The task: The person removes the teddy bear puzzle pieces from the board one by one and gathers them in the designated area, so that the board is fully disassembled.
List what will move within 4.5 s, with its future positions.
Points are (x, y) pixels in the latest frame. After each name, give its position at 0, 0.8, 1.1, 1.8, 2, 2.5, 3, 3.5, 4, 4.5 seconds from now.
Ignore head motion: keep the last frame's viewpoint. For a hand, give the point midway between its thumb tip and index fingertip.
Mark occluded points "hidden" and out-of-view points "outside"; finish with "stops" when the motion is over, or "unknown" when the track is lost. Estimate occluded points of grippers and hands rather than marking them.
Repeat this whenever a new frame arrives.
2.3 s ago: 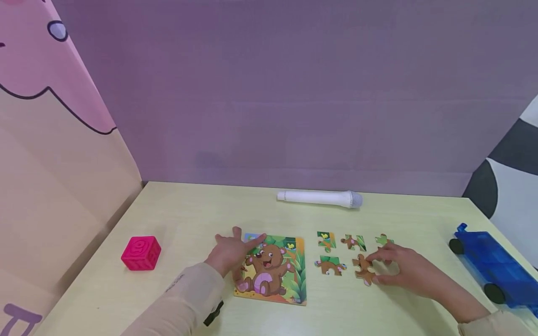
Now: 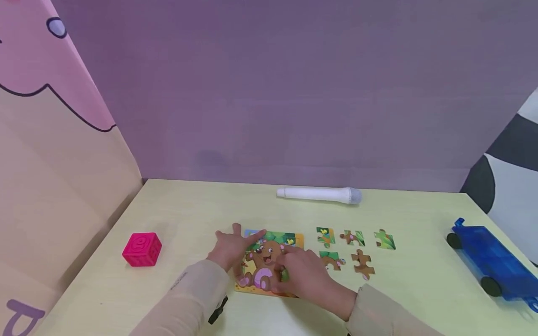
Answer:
puzzle piece with pink bear belly: (268, 279) (269, 279) (270, 276) (272, 275) (278, 263) (318, 255) (369, 254) (394, 261) stops
right hand: (285, 279) (285, 277) (290, 274) (291, 271) (294, 263) (329, 254) (380, 254) (403, 260) (402, 262) (386, 256)

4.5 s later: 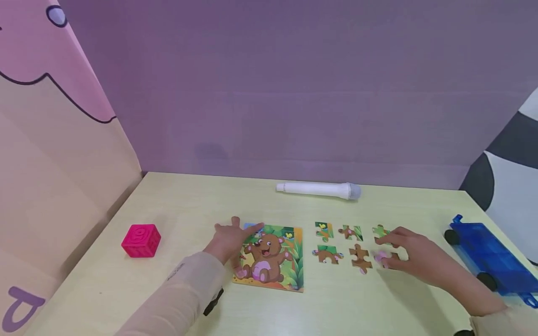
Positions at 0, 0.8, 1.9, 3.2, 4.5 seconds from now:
right hand: (383, 252) (302, 241) (270, 244) (269, 239) (283, 237)

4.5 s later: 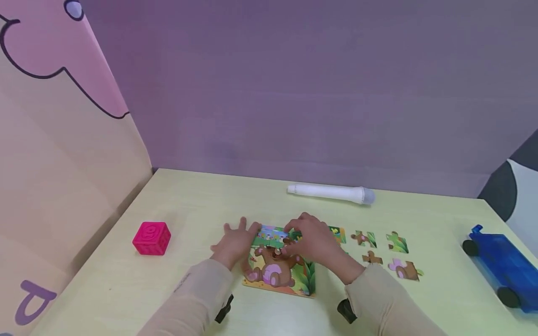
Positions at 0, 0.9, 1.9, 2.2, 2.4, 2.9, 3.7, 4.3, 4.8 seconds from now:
corner puzzle piece with blue sky: (272, 237) (338, 269) (342, 289) stops
puzzle piece with bear nose and paw: (266, 253) (266, 253) (266, 253) (266, 253) (266, 253) (266, 253) (265, 251) (271, 248) (279, 245)
right hand: (294, 241) (348, 270) (350, 278) (331, 260) (311, 253) (283, 253) (281, 244) (290, 240) (290, 249)

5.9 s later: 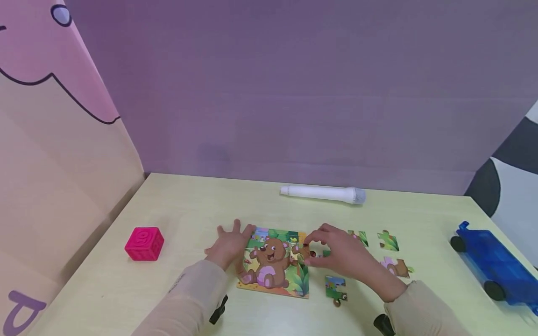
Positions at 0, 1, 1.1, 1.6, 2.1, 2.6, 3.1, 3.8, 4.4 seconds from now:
puzzle piece with bear nose and paw: (303, 252) (369, 280) (373, 284) (375, 293) stops
right hand: (314, 252) (376, 279) (380, 283) (381, 290) (368, 281) (325, 270) (283, 271) (269, 274) (270, 274)

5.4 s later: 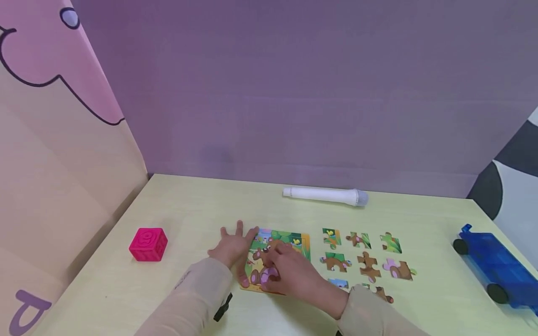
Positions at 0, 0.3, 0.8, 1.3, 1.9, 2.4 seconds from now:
yellow corner puzzle piece with bear foot: (256, 273) (256, 272) (261, 272) (270, 269) (277, 268) hidden
right hand: (276, 274) (275, 273) (278, 267) (286, 269) (291, 267) unknown

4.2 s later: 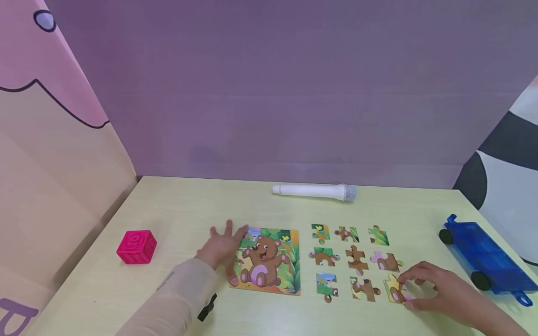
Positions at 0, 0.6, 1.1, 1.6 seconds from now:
right hand: (406, 287) (405, 286) (398, 279) unknown

